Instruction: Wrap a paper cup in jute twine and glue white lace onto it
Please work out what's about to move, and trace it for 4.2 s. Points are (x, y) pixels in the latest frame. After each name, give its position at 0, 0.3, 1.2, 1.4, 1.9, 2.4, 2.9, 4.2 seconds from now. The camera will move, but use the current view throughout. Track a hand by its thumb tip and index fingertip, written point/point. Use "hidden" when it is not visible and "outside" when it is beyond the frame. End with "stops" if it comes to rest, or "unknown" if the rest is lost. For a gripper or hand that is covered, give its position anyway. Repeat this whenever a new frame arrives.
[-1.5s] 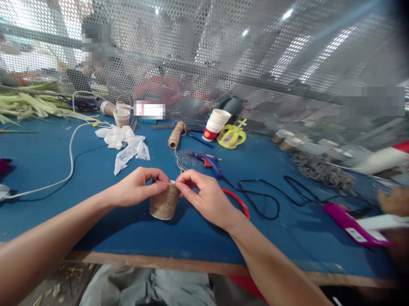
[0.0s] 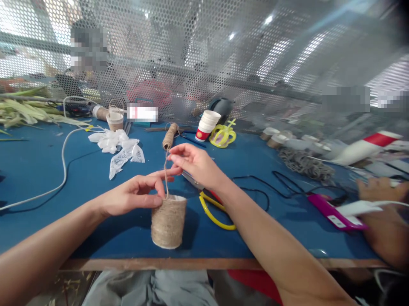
twine-wrapped paper cup: (168, 222) (170, 205) (162, 181) stops
blue hot glue gun: (200, 160) (200, 160) (200, 164) (207, 174) (200, 184) (204, 182) (204, 182) (204, 178)
jute twine strand: (166, 172) (160, 166) (154, 155) (153, 155) (154, 156) stops
left hand: (165, 199)/(161, 203) (162, 188)/(158, 193) (157, 173)/(154, 177) stops
right hand: (174, 155)/(173, 155) (205, 152)/(206, 158) (193, 182)/(188, 181) (193, 185)/(192, 188) (190, 189)/(188, 191) (195, 187)/(188, 189) (192, 188)/(191, 194) (195, 186)/(207, 202)

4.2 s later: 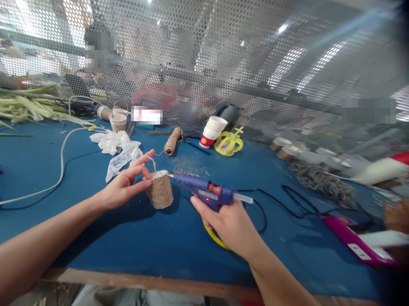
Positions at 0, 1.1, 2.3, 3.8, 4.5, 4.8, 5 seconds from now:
twine-wrapped paper cup: (160, 190) (160, 190) (157, 214) (148, 215) (149, 217) stops
blue hot glue gun: (204, 190) (203, 192) (203, 163) (200, 172) stops
jute twine strand: (153, 162) (154, 162) (146, 171) (176, 178) stops
left hand: (155, 181)/(149, 186) (153, 181)/(149, 186) (138, 191)/(137, 193) (143, 192)/(141, 194) (141, 196)/(141, 199) stops
right hand: (193, 197)/(206, 218) (191, 201)/(190, 211) (204, 165)/(205, 173) (174, 193)/(176, 204) (172, 198)/(177, 211) (170, 199)/(164, 196) (170, 201)/(164, 206)

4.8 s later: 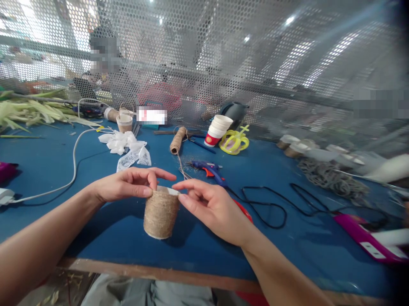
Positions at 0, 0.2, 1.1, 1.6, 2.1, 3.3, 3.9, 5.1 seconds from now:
twine-wrapped paper cup: (161, 213) (161, 214) (171, 188) (170, 190) (165, 206) (164, 209) (165, 201) (163, 209)
jute twine strand: (184, 176) (185, 177) (184, 173) (184, 174) (184, 180) (186, 175) (181, 192) (193, 196)
left hand: (152, 193)/(153, 196) (154, 192)/(155, 195) (165, 185)/(169, 168) (164, 186)/(169, 176) (170, 200)/(170, 197) (167, 198)/(158, 199) (163, 189)/(157, 191) (149, 191)/(149, 191)
right hand: (180, 195)/(174, 193) (180, 198)/(174, 203) (177, 194)/(174, 200) (179, 194)/(174, 200) (180, 200)/(173, 205) (178, 194)/(173, 195) (180, 197)/(178, 185) (195, 198)/(198, 202)

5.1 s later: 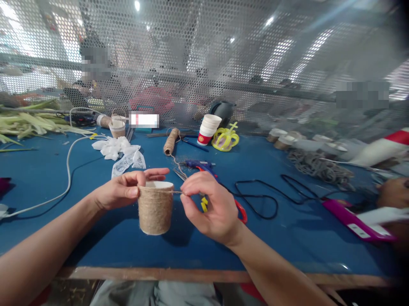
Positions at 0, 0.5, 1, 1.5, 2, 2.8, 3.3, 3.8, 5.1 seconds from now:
twine-wrapped paper cup: (155, 208) (158, 208) (158, 212) (157, 209) (156, 193) (153, 197) (152, 194) (145, 184) (144, 194)
red and yellow scissors: (220, 207) (220, 207) (220, 207) (220, 207) (220, 207) (220, 207) (208, 204) (221, 204) (200, 212)
jute twine strand: (178, 192) (178, 183) (169, 180) (172, 179) (171, 171) (161, 170) stops
left hand: (140, 192)/(140, 193) (149, 193)/(146, 193) (158, 197)/(152, 199) (154, 194)/(149, 195) (152, 178)/(146, 184) (156, 185)/(150, 189) (154, 183)/(148, 187) (146, 169)/(141, 174) (140, 175)/(140, 179)
right hand: (185, 195)/(186, 198) (185, 179)/(185, 181) (184, 169)/(184, 173) (187, 168)/(189, 172) (189, 164)/(192, 170) (203, 176)/(208, 187) (217, 209)/(205, 195) (213, 197)/(215, 202) (184, 220)/(189, 195)

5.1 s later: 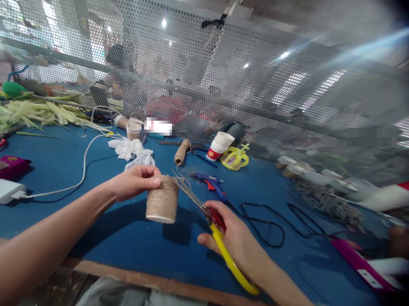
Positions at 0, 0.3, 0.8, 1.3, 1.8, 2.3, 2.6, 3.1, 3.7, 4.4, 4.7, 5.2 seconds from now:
twine-wrapped paper cup: (162, 200) (165, 209) (160, 217) (166, 222) (165, 228) (169, 214) (170, 213) (173, 212) (210, 175) (208, 183) (207, 187) (211, 191)
red and yellow scissors: (216, 228) (211, 222) (210, 222) (213, 225) (213, 227) (208, 215) (200, 224) (203, 226) (203, 226) (203, 226) (203, 226) (199, 224)
jute twine strand: (181, 178) (181, 178) (181, 178) (181, 178) (181, 178) (181, 178) (181, 178) (181, 178) (181, 178) (181, 178) (181, 178) (194, 186)
left hand: (164, 181)/(157, 184) (164, 192)/(159, 194) (163, 195)/(155, 198) (160, 207)/(157, 204) (163, 211)/(156, 210) (163, 206)/(156, 204) (166, 209)/(160, 208) (170, 198)/(174, 185) (175, 209)/(182, 211) (167, 179)/(170, 180) (168, 190)/(169, 185) (179, 198)/(178, 203)
right hand: (193, 233)/(200, 209) (192, 230)/(199, 207) (190, 232)/(197, 205) (193, 236)/(197, 202) (195, 238)/(197, 205) (194, 217)/(196, 201) (198, 216)/(194, 203) (182, 194)/(184, 205) (226, 168)/(225, 176) (215, 176)/(214, 181) (210, 185)/(209, 189) (209, 234)/(202, 219)

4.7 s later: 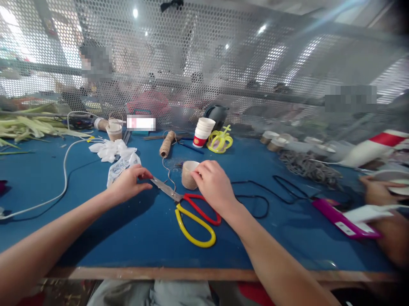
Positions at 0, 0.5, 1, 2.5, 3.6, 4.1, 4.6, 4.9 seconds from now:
white lace strip: (123, 165) (123, 165) (123, 165) (127, 160) (161, 177) (194, 159) (165, 178) (166, 197)
jute twine strand: (169, 173) (168, 175) (151, 163) (153, 150) stops
left hand: (153, 184)/(154, 179) (165, 189)/(164, 195) (140, 158)/(137, 160) (127, 161)/(122, 163) (167, 150)/(166, 150) (148, 170)/(143, 176) (114, 178)/(115, 169) (182, 193)/(178, 185)
right hand: (192, 171)/(192, 176) (197, 218)/(189, 205) (200, 211)/(196, 193) (175, 196)/(172, 194) (158, 176)/(157, 166) (220, 150)/(209, 157) (201, 165)/(203, 175) (177, 177)/(182, 197)

